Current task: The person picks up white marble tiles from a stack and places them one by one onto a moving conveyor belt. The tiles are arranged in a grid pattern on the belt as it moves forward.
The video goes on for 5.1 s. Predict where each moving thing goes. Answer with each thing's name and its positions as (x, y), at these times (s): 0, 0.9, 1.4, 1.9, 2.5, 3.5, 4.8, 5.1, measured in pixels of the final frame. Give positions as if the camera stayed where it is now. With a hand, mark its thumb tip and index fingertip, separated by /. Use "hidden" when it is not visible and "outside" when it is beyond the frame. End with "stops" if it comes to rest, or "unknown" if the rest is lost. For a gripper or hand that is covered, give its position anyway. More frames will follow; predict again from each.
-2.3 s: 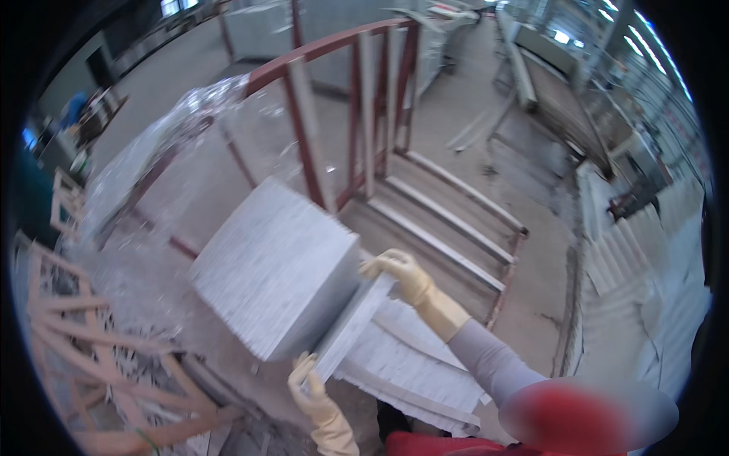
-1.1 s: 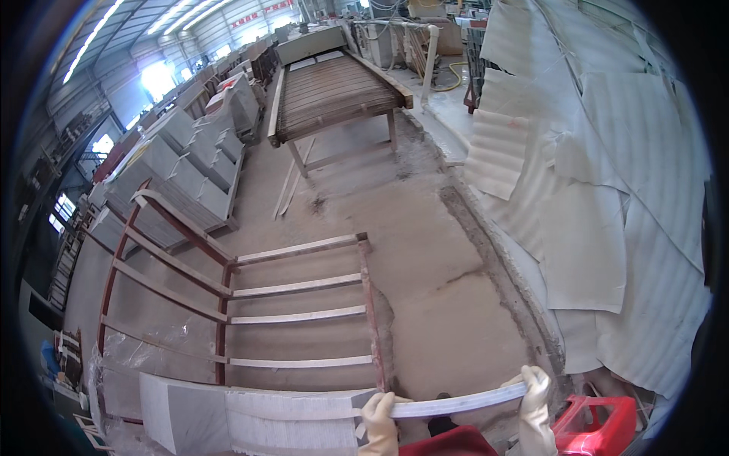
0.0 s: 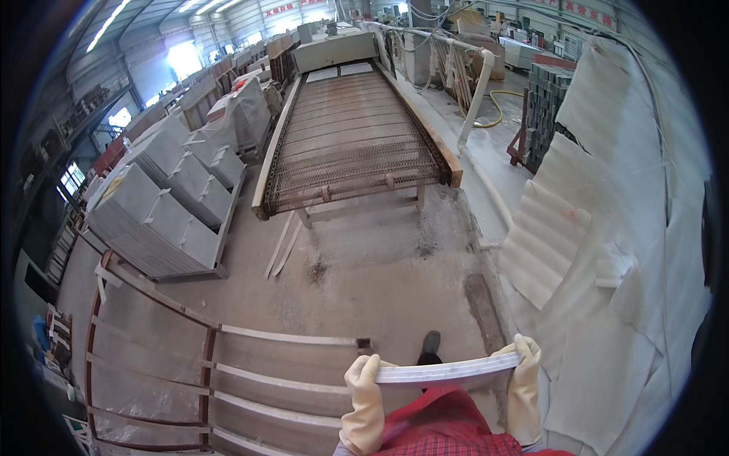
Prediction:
white marble tile: (444, 375) (406, 198) (395, 196) (398, 203) (390, 199) (398, 179) (318, 198) (316, 204)
left hand: (372, 356)/(382, 365) (353, 165)/(359, 170) (349, 148)/(352, 160) (361, 209)/(354, 226) (350, 215)/(362, 232) (362, 183)/(375, 198) (283, 223)/(288, 231) (282, 216)/(288, 223)
right hand: (520, 334)/(512, 349) (444, 154)/(443, 159) (422, 144)/(421, 151) (419, 149)/(427, 163) (429, 189)/(433, 204) (434, 168)/(437, 184) (359, 186)/(361, 197) (418, 176)/(416, 184)

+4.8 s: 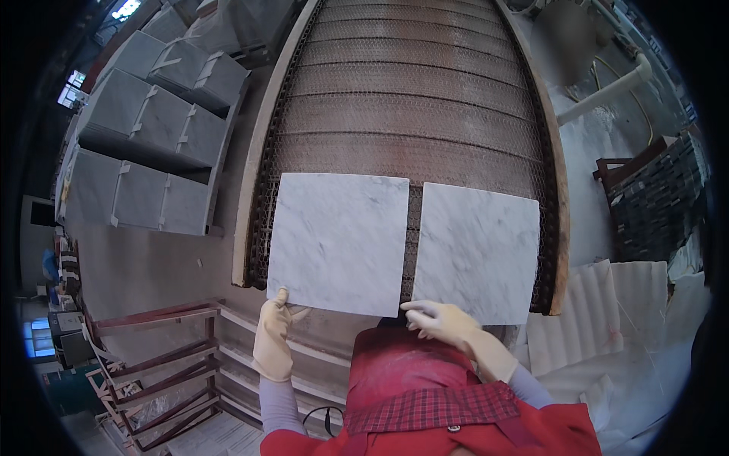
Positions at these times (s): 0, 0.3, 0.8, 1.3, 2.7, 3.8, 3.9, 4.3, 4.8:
white marble tile: (339, 243) (338, 241) (335, 218) stops
white marble tile: (476, 253) (476, 253) (478, 251) (472, 246) (467, 240) (476, 112) (472, 112) (477, 109) (475, 107)
left hand: (282, 287)/(291, 286) (280, 286)/(291, 287) (388, 294)/(391, 314) (398, 281)/(390, 301) (400, 252)/(383, 243) (418, 109)/(419, 117) (416, 107)/(416, 113) (379, 106)/(384, 103) (410, 325)/(431, 336)
right hand: (414, 314)/(411, 310) (507, 313)/(497, 313) (521, 310)/(527, 301) (510, 300)/(519, 290) (506, 298)/(517, 293) (523, 141)/(522, 159) (519, 143)/(522, 163) (530, 147)/(535, 157) (449, 300)/(437, 299)

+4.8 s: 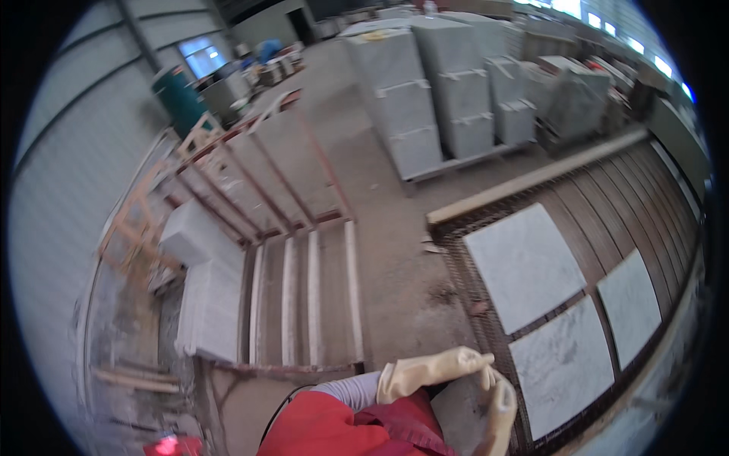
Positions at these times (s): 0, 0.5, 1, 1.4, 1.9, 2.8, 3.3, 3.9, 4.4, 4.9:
left hand: (490, 356)/(482, 381) (386, 386)/(394, 398) (245, 390)/(255, 388) (225, 372)/(234, 369) (195, 324)/(204, 324) (168, 249)/(170, 255) (170, 242)/(173, 247) (169, 243)/(172, 246) (164, 253)/(168, 252) (159, 263)/(164, 265)
right hand: (506, 383)/(498, 376) (433, 399)/(433, 395) (271, 378)/(276, 373) (255, 362)/(263, 359) (258, 333)/(264, 331) (234, 310)/(243, 312) (194, 273)/(200, 273) (189, 243)/(197, 235) (189, 254)/(191, 249) (192, 261)/(191, 253)

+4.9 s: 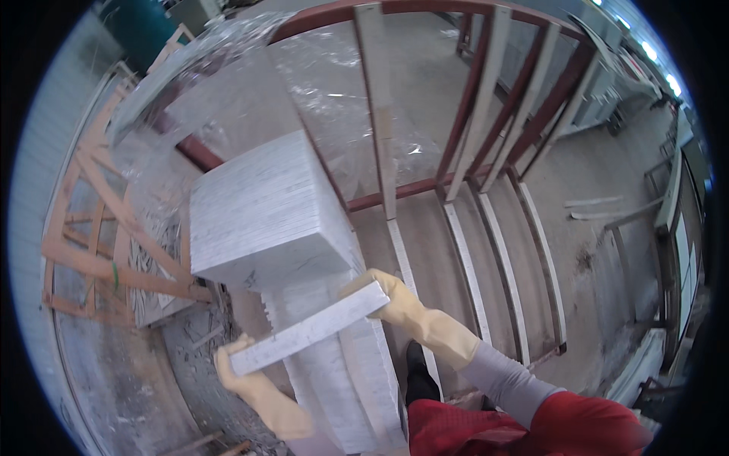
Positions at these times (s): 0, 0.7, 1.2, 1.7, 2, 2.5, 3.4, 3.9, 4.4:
white marble tile: (311, 333) (534, 413) (589, 436) (615, 419) (625, 358) (639, 245) (648, 147) (654, 135) (684, 149)
white marble tiles with grey veins: (308, 325) (547, 407) (604, 432) (635, 415) (645, 352) (650, 235) (654, 143) (661, 130) (692, 144)
left hand: (221, 351)/(238, 350) (492, 387)/(500, 393) (602, 406)/(598, 410) (640, 377)/(634, 385) (640, 308)/(638, 315) (629, 186)/(628, 196) (636, 101)/(637, 109) (649, 98)/(649, 104) (687, 123)/(687, 128)
right hand: (362, 317)/(349, 296) (566, 423)/(573, 408) (606, 442)/(607, 433) (628, 437)/(629, 432) (639, 385)/(645, 365) (657, 270)/(658, 253) (663, 166)/(662, 162) (666, 152)/(668, 153) (694, 154)/(693, 161)

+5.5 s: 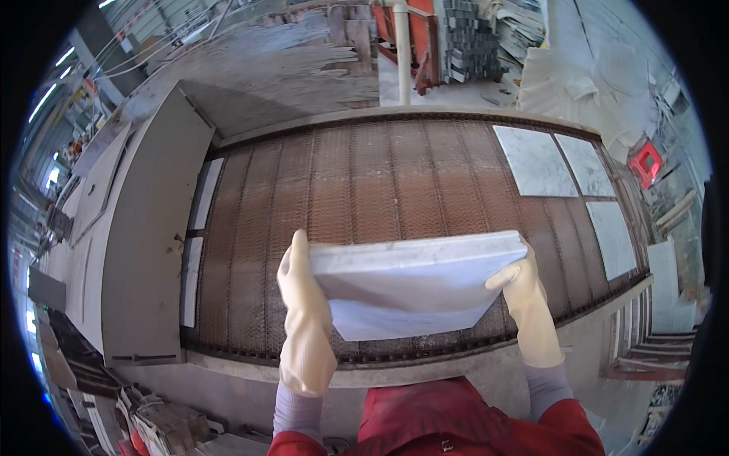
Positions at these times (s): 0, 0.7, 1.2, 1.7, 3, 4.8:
white marble tile: (410, 291) (410, 263) (409, 265) (407, 265) (362, 248) (249, 182)
white marble tile: hidden hidden hidden hidden (374, 319) (394, 276)
left hand: (295, 234)/(317, 237) (375, 303)/(343, 291) (371, 303)/(342, 290) (369, 300)/(341, 289) (323, 280)/(341, 272) (327, 293)/(319, 275)
right hand: (494, 276)/(487, 241) (464, 220)/(464, 224) (462, 223)/(459, 220) (472, 302)/(477, 298) (415, 283)/(422, 281) (455, 290)/(471, 278)

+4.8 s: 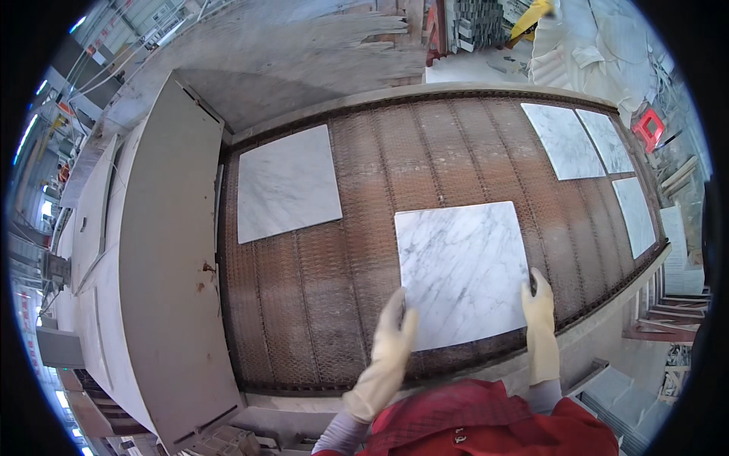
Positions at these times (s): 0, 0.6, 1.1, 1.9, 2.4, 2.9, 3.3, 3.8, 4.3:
white marble tile: (462, 274) (465, 275) (467, 286) (307, 312) (297, 309) (295, 307) (295, 302) (296, 309) (296, 309)
left hand: (414, 310)/(398, 289) (441, 313)/(414, 299) (390, 313)/(392, 305) (242, 326)/(249, 323) (291, 341)/(278, 329) (266, 334)/(246, 325) (272, 333)/(254, 325) (415, 311)/(395, 298) (423, 317)/(400, 303)
right hand: (524, 282)/(536, 268) (521, 278)/(524, 269) (535, 274)/(524, 274) (354, 321)/(367, 307) (351, 324)/(361, 314) (335, 319)/(352, 309) (358, 338)/(357, 322) (499, 304)/(517, 286) (518, 292)/(522, 283)

